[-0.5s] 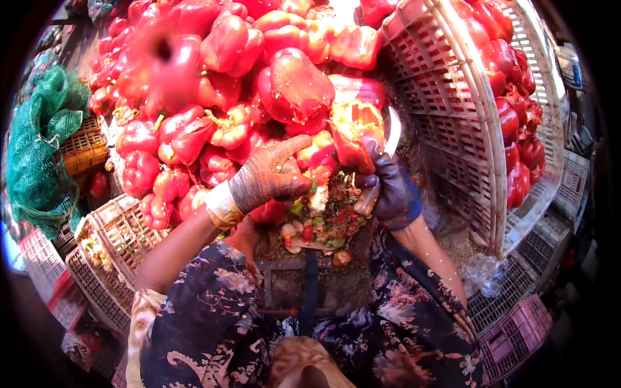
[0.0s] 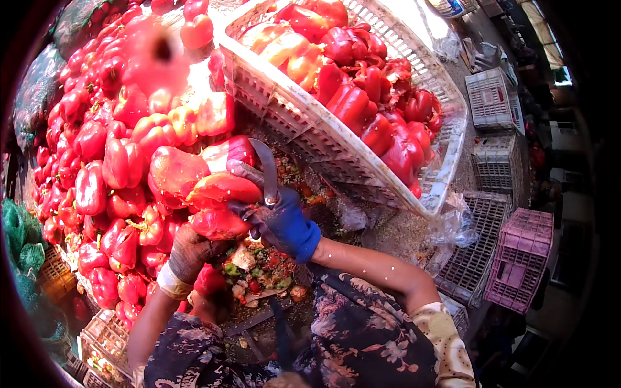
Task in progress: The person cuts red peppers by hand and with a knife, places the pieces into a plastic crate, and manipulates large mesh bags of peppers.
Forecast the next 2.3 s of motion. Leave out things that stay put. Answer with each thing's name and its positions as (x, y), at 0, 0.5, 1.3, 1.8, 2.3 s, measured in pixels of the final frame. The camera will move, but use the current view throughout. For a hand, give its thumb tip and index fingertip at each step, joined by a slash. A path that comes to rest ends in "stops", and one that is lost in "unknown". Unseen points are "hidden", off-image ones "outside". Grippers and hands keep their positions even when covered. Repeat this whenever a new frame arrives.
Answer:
curved knife: (269, 179) (452, 101) (390, 131) (183, 169) (202, 169)
cut red pepper pieces: (222, 204) (444, 107) hidden hidden hidden
left hand: (223, 242)/(226, 233) (99, 290)/(98, 282) (108, 305)/(84, 287) (181, 190)/(155, 166) (190, 203)/(162, 168)
right hand: (243, 205)/(245, 168) (443, 112)/(445, 101) (360, 145)/(349, 117) (186, 195)/(184, 137) (195, 206)/(190, 181)

